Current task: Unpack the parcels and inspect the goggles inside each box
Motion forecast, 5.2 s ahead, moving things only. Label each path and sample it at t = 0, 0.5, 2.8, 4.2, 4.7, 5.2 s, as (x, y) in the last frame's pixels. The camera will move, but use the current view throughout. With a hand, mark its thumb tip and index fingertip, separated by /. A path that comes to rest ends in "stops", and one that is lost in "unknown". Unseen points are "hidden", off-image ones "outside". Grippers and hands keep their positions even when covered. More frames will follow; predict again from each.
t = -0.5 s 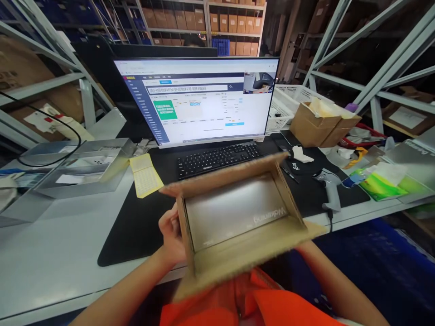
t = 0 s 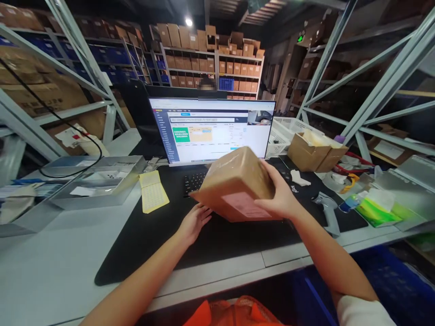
brown cardboard shipping box: (235, 187) (192, 205) hidden hidden (101, 220) (101, 220)
left hand: (209, 208)/(208, 204) (199, 204)/(212, 204) unknown
right hand: (250, 202)/(257, 160) (236, 218)/(221, 168) (265, 227)/(260, 216) (265, 235)/(258, 229) (266, 230)/(258, 221) (266, 228)/(256, 221)

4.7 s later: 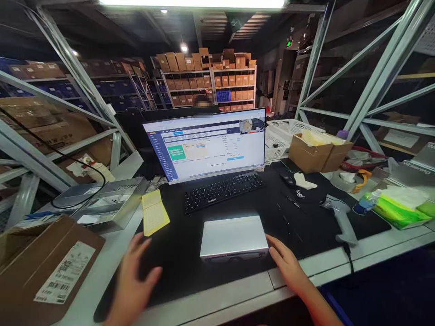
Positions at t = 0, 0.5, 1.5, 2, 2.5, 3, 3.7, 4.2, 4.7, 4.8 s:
silver goggles box sleeve: (234, 238) (234, 239) (197, 206) (195, 194) (202, 204) (196, 212) (213, 215) (214, 215) (203, 218) (203, 219)
left hand: (174, 262)/(165, 232) (217, 260)/(211, 219) (200, 212)/(193, 171) (197, 192)/(186, 158) (205, 217)/(201, 168) (199, 215)/(195, 168) (186, 206)/(183, 173) (190, 212)/(191, 183) (211, 242)/(203, 193) (211, 244)/(205, 194)
right hand: (270, 246)/(262, 236) (269, 244)/(260, 236) (250, 208)/(245, 207) (242, 221)/(236, 219) (241, 223)/(236, 220) (242, 222)/(237, 220) (249, 214)/(235, 212) (246, 215)/(238, 210) (283, 225)/(291, 225) (286, 226)/(293, 228)

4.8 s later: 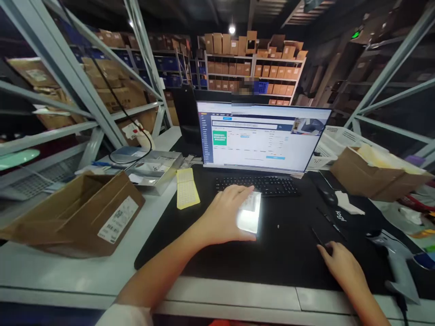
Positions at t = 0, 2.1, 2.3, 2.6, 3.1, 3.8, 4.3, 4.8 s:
silver goggles box sleeve: (248, 215) (256, 218) (250, 220) (253, 203) (259, 193) (243, 200) (238, 197) (260, 212)
black utility knife: (321, 241) hidden (336, 240) (325, 232) (307, 212) (287, 216) (285, 219) (290, 203)
left hand: (253, 243)/(253, 189) (256, 248)/(258, 190) (244, 243)/(255, 194) (228, 196)/(230, 172) (233, 186)/(245, 189) (223, 182)/(230, 176) (220, 183)/(223, 169) (237, 215)/(241, 192)

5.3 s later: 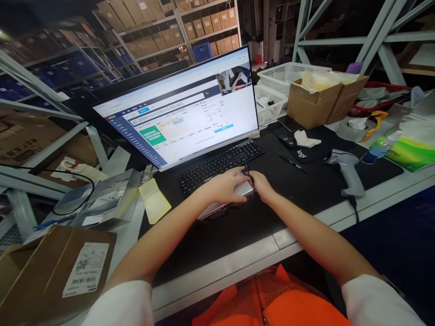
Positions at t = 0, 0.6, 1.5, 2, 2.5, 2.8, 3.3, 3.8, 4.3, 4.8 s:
silver goggles box sleeve: (226, 199) (216, 194) (221, 201) (225, 201) (222, 194) (224, 194) (221, 194) (225, 201) (227, 205) (225, 205)
black utility knife: (247, 172) (261, 182) (260, 202) (270, 190) (248, 183) (246, 174) (246, 179) (259, 197) (249, 185) (241, 190)
left hand: (244, 202)/(250, 181) (216, 210)/(207, 193) (226, 222)/(218, 204) (228, 218)/(223, 201) (234, 217)/(217, 202) (218, 213)/(219, 189) (216, 217)/(207, 193) (225, 226)/(214, 205) (227, 230)/(216, 210) (227, 231)/(216, 212)
right hand: (249, 172)/(245, 175) (248, 183)/(250, 180) (246, 203)/(245, 207) (255, 187)/(261, 197) (237, 179)/(240, 175) (234, 175)/(235, 170) (233, 178)/(234, 174) (253, 196)/(242, 196) (238, 190)/(232, 198) (229, 199)/(217, 209)

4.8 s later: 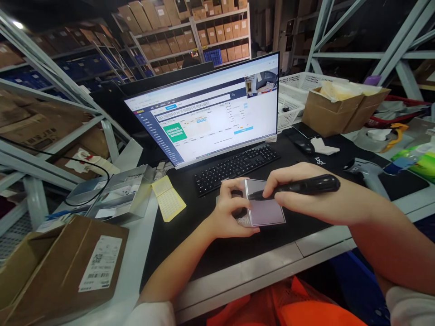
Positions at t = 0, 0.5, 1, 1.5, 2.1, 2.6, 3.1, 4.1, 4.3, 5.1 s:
silver goggles box sleeve: (260, 204) (260, 205) (257, 192) (254, 199) (259, 201) (260, 206) (253, 208) (271, 202) (270, 204) (229, 222)
black utility knife: (296, 187) (283, 179) (283, 184) (281, 181) (309, 197) (289, 178) (237, 168) (311, 166) (308, 169) (311, 171)
left hand: (261, 231)/(252, 210) (261, 231)/(253, 209) (266, 212)/(255, 187) (249, 221)/(241, 197) (254, 226)/(243, 205) (258, 232)/(248, 214) (260, 223)/(248, 184) (252, 227)/(245, 199) (250, 229)/(243, 202) (205, 248)/(195, 221)
right hand: (279, 196)/(270, 205) (271, 189)/(268, 202) (271, 183)/(273, 178) (267, 186)/(269, 179) (294, 194)/(280, 196) (274, 187)/(270, 196) (222, 179)/(239, 187) (296, 169)/(299, 175) (296, 170)/(299, 177) (296, 174)/(299, 180)

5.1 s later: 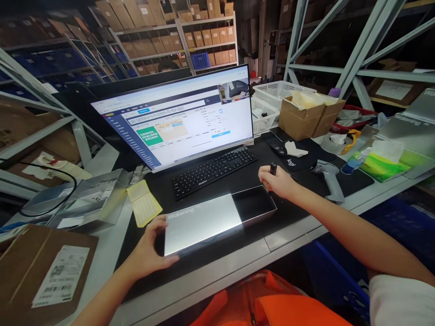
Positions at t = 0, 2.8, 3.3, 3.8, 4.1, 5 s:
silver goggles box sleeve: (203, 225) (89, 257) (85, 261) (87, 254) (81, 258) (81, 258)
white inner box tray: (254, 205) (254, 205) (254, 205) (254, 205) (254, 205) (242, 212)
black goggles case: (253, 203) (253, 203) (253, 203) (253, 203) (253, 203) (228, 206)
black utility knife: (273, 173) (262, 172) (265, 171) (267, 170) (273, 175) (273, 175)
left hand: (176, 252)/(166, 225) (44, 276)/(22, 265) (24, 289)/(21, 280) (110, 255)/(38, 273) (209, 241)/(207, 224) (227, 222)/(217, 195)
right hand: (260, 176)/(264, 182) (270, 168)/(272, 165) unknown

